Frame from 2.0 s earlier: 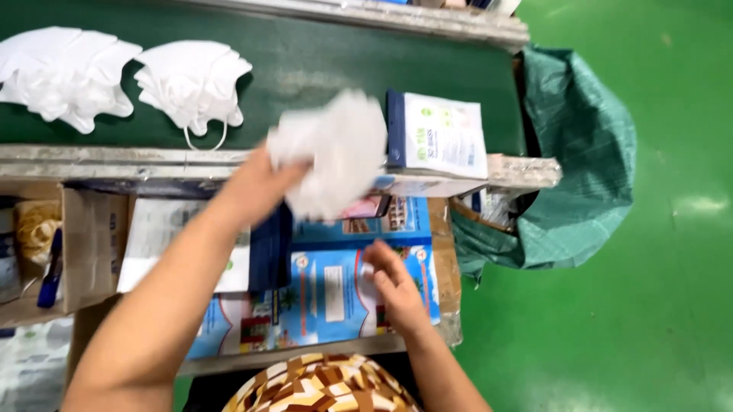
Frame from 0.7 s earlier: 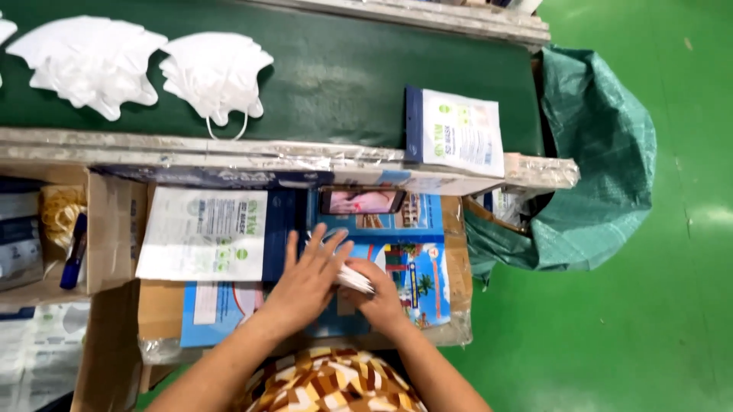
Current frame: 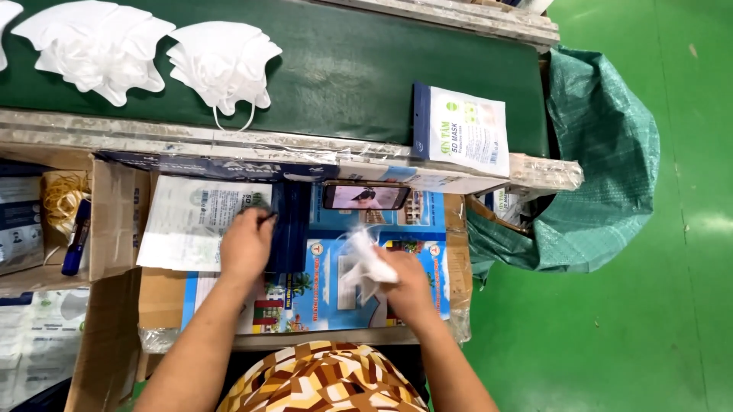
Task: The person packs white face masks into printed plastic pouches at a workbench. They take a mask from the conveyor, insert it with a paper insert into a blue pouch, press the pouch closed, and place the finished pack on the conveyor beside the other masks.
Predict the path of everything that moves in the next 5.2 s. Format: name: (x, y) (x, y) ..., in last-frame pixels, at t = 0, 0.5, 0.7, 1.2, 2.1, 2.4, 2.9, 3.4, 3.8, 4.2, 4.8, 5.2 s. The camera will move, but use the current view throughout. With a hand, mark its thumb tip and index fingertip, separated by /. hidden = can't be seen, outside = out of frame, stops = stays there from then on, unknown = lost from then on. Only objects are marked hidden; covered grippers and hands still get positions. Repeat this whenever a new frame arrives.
stack of white face masks: (366, 265) (364, 343) (354, 287) (352, 260) (349, 268) hidden hidden hidden hidden hidden hidden hidden
stack of white face masks: (223, 66) (223, 66) (223, 66) (223, 66) (223, 66) (223, 66) (223, 66) (345, 72) (365, 160) (346, 256) (355, 261) (381, 276)
white and blue printed pouch: (212, 225) (205, 222) (212, 228) (266, 223) (316, 305) (311, 286) (329, 304) (553, 77) stops
left hand: (270, 220)/(263, 217) (269, 232)/(259, 237) (285, 240)/(276, 243) (324, 273)/(317, 269) (318, 252)/(314, 251) (324, 258)/(320, 258) (332, 281)/(333, 271) (359, 114)/(342, 53) (340, 183)/(344, 160) (327, 284)/(320, 215) (346, 289)/(358, 242) (278, 228)/(272, 207)
right hand: (381, 275)/(374, 255) (379, 324)/(363, 314) (365, 322)/(351, 307) (348, 261)/(352, 248) (344, 293)/(339, 270) (338, 308)/(334, 293) (347, 279)/(345, 274) (418, 245)/(413, 227) (408, 240)/(410, 213) (353, 285)/(371, 243) (348, 273)/(353, 240) (391, 266)/(385, 256)

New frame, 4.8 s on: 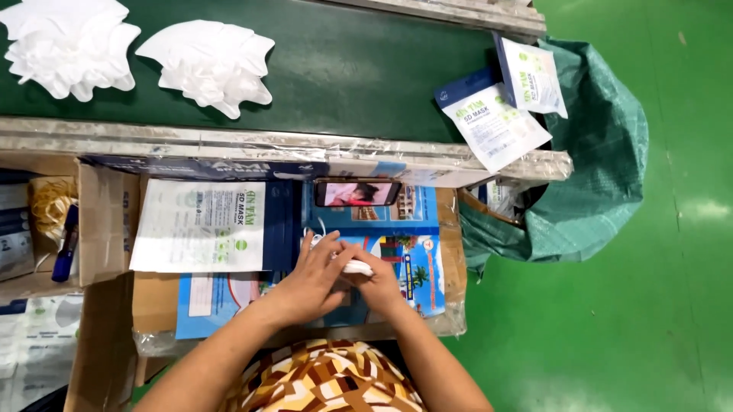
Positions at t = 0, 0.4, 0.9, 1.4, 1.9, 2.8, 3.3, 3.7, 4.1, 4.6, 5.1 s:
stack of white face masks: (350, 264) (377, 279) (312, 302) (343, 263) hidden hidden hidden hidden hidden hidden hidden
stack of white face masks: (210, 65) (210, 65) (210, 65) (210, 65) (210, 65) (210, 65) (210, 65) (339, 55) (351, 232) (345, 266) (348, 275)
white and blue printed pouch: (212, 225) (210, 228) (246, 221) (286, 261) (304, 303) (330, 307) (467, 179) (559, 105) hidden hidden hidden
left hand: (341, 293)/(353, 246) (273, 234)/(266, 213) (293, 255)/(293, 252) (320, 272)/(316, 268) (326, 273)/(325, 272) (331, 285)/(329, 274) (328, 168)/(311, 129) (339, 91)/(345, 55) (334, 245)/(340, 227) (328, 281)/(340, 232) (332, 286)/(348, 244)
right hand: (343, 278)/(348, 245) (386, 269)/(380, 259) (327, 299)/(327, 268) (334, 289)/(329, 279) (331, 310)/(324, 299) (350, 283)/(349, 279) (443, 242)/(427, 237) (388, 263)/(379, 255) (370, 244)/(371, 222) (342, 285)/(356, 242) (337, 289)/(341, 259)

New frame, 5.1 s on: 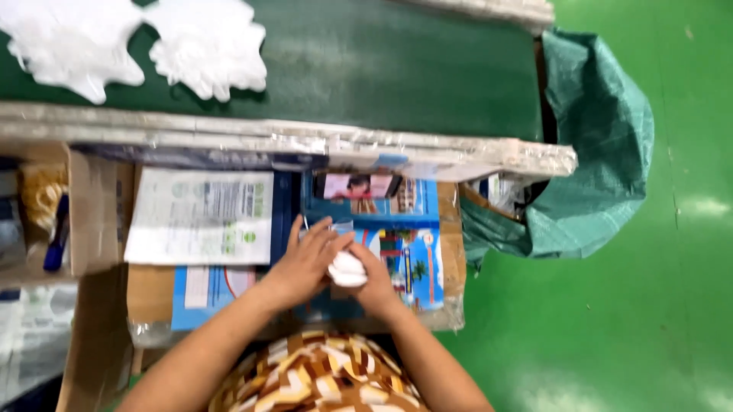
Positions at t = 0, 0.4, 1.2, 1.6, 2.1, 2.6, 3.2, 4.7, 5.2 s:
stack of white face masks: (347, 268) (464, 324) (336, 261) (348, 256) (332, 266) (329, 282) hidden hidden hidden
stack of white face masks: (208, 46) (208, 46) (208, 46) (208, 46) (208, 46) (208, 46) (208, 46) (337, 53) (353, 228)
white and blue printed pouch: (212, 216) (201, 222) (197, 222) (283, 226) (257, 283) (307, 366) (323, 323) (523, 105) (523, 105)
left hand: (332, 279)/(347, 236) (280, 228)/(276, 208) (274, 215)/(267, 214) (310, 266)/(300, 263) (318, 284)/(306, 278) (294, 279)/(291, 277) (308, 280)/(305, 267) (359, 106)/(342, 47) (322, 240)/(324, 213)
right hand: (336, 281)/(340, 251) (396, 300)/(376, 270) (356, 281)/(342, 259) (338, 257)/(346, 242) (322, 284)/(325, 271) (339, 304)/(331, 285) (336, 303)/(332, 284) (388, 253)/(380, 243) (366, 240)/(364, 219)

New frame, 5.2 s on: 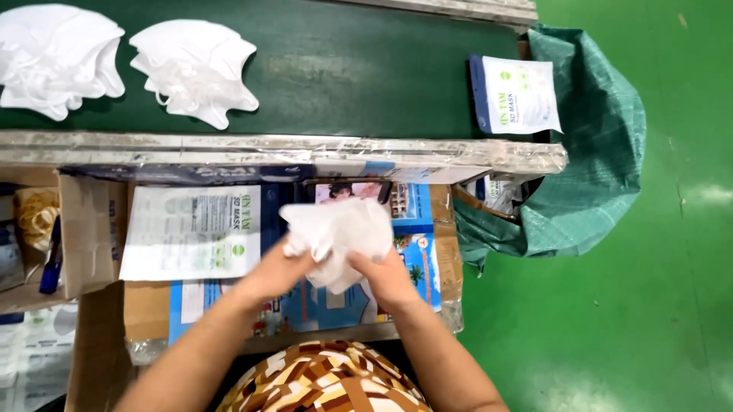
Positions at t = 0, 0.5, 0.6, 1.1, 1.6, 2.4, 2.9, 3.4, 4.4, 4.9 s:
stack of white face masks: (338, 240) (327, 278) (325, 279) (324, 262) (378, 330) (496, 379) (330, 278) (329, 274) hidden hidden
white and blue printed pouch: (203, 232) (203, 232) (203, 232) (203, 232) (192, 237) (195, 237) (185, 241) (247, 256) (292, 320) (372, 221)
left hand: (313, 251)/(315, 223) (309, 283)/(315, 257) (304, 284)/(314, 255) (317, 286)/(321, 233) (264, 246)/(265, 225) (258, 230)/(251, 227) (254, 232)/(246, 237) (293, 290)/(283, 289) (299, 292)/(299, 281) (303, 223)/(294, 188)
right hand: (356, 249)/(354, 228) (322, 299)/(338, 248) (323, 298)/(349, 244) (325, 286)/(331, 258) (372, 298)/(365, 290) (381, 316)/(362, 306) (350, 288)/(341, 270) (322, 278)/(326, 265) (322, 298)/(322, 277) (414, 241)/(407, 230)

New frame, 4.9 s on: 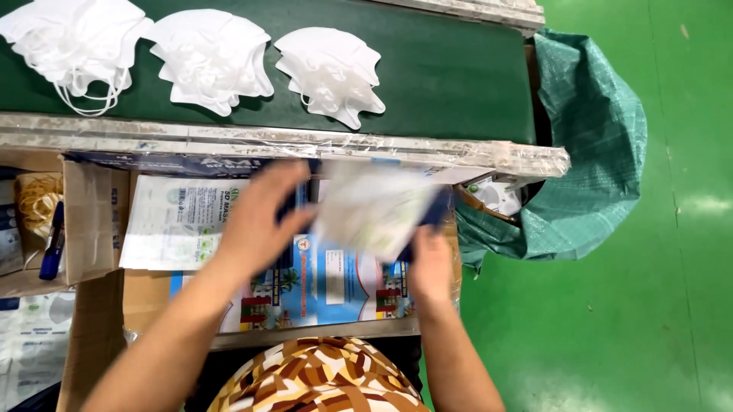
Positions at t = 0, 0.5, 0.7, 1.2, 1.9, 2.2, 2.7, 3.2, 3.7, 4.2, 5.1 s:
stack of white face masks: (330, 74) (333, 67) (355, 141) (304, 208) (323, 255) (322, 264) (330, 266) (333, 252) (342, 256) (327, 263) hidden
white and blue printed pouch: (378, 212) (527, 102) (527, 102) (527, 102) (527, 102) (527, 102) (527, 102) (527, 102) (527, 102) (527, 102) hidden
white and blue printed pouch: (192, 222) (192, 222) (192, 222) (192, 222) (192, 222) (192, 222) (192, 222) (183, 226) (261, 230) (296, 293) (305, 304)
left hand: (313, 209)/(305, 175) (329, 81)/(332, 67) (321, 151)/(327, 143) (283, 222)/(290, 218) (297, 279)/(277, 218) (312, 277)/(319, 230) (303, 270)/(315, 234) (248, 221)/(239, 218) (298, 270)/(291, 268) (296, 253)/(294, 247) (314, 281)/(311, 268)
right hand: (419, 232)/(411, 222) (385, 253)/(377, 243) (403, 223)/(398, 202) (367, 262)/(364, 255) (341, 269)/(345, 245) (328, 274)/(330, 249) (331, 281)/(326, 259) (349, 266)/(344, 250) (328, 253)/(334, 245) (322, 288)/(317, 275) (330, 278)/(327, 264)

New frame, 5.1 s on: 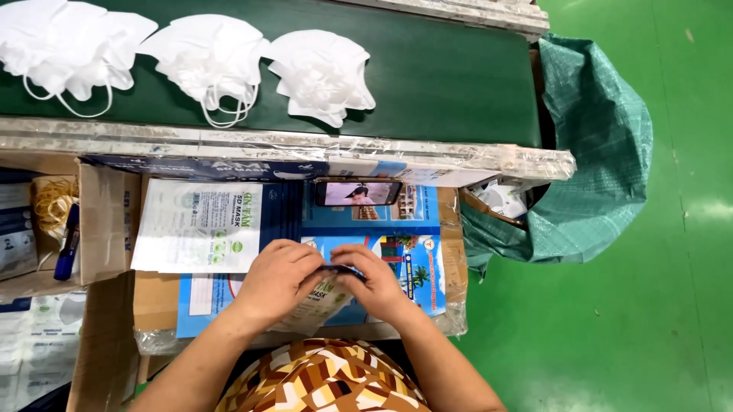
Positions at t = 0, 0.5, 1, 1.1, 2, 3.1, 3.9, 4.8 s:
stack of white face masks: (321, 76) (321, 76) (330, 51) (359, 101) (336, 257) (375, 297) (314, 274) (334, 247)
white and blue printed pouch: (315, 298) (378, 208) (544, 107) hidden hidden hidden hidden hidden
white and blue printed pouch: (211, 225) (211, 225) (211, 225) (211, 225) (211, 225) (193, 221) (227, 223) (271, 252)
left hand: (323, 276)/(320, 263) (320, 202)/(312, 176) (337, 83)/(336, 55) (340, 111)/(343, 92) (324, 271)/(340, 212) (275, 230)/(269, 207) (303, 250)/(295, 239) (311, 250)/(305, 234)
right hand: (338, 274)/(336, 260) (410, 233)/(396, 233) (401, 246)/(393, 234) (408, 235)/(405, 218) (332, 274)/(343, 233) (389, 280)/(373, 270) (341, 269)/(333, 258) (327, 275)/(325, 260)

